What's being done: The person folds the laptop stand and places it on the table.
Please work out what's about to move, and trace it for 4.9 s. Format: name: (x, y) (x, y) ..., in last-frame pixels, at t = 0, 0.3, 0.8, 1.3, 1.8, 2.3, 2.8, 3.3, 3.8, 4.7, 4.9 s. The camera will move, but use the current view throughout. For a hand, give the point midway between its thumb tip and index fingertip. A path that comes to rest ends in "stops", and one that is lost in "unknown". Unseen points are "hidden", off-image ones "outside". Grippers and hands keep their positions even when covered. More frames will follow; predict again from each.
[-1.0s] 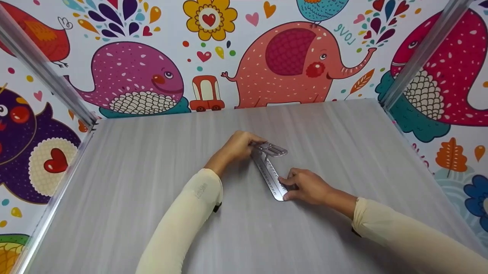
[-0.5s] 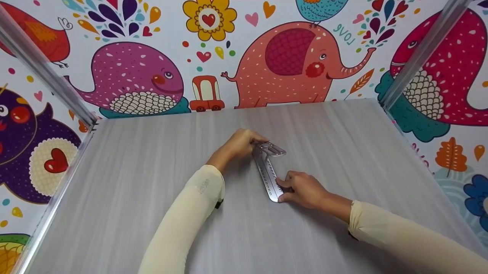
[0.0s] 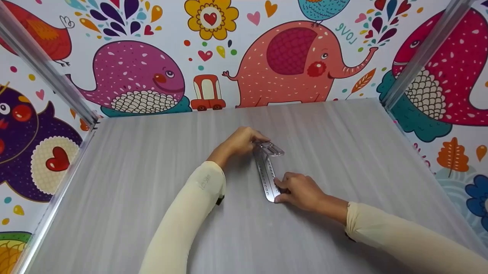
left hand: (261, 146) (260, 146) (260, 145) (260, 146) (253, 143) (255, 159) (256, 159) (255, 159) (254, 158) (257, 153) (258, 154)
right hand: (273, 194) (271, 195) (269, 195) (269, 195) (271, 188) (273, 158) (267, 161) (266, 162) (267, 161) (265, 153) (265, 154)

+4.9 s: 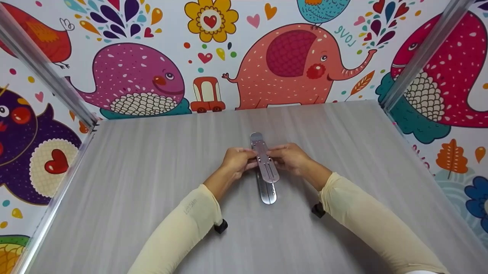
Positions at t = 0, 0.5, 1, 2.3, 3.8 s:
left hand: (258, 156) (259, 163) (259, 167) (266, 193) (266, 185)
right hand: (265, 156) (265, 161) (265, 164) (269, 195) (269, 187)

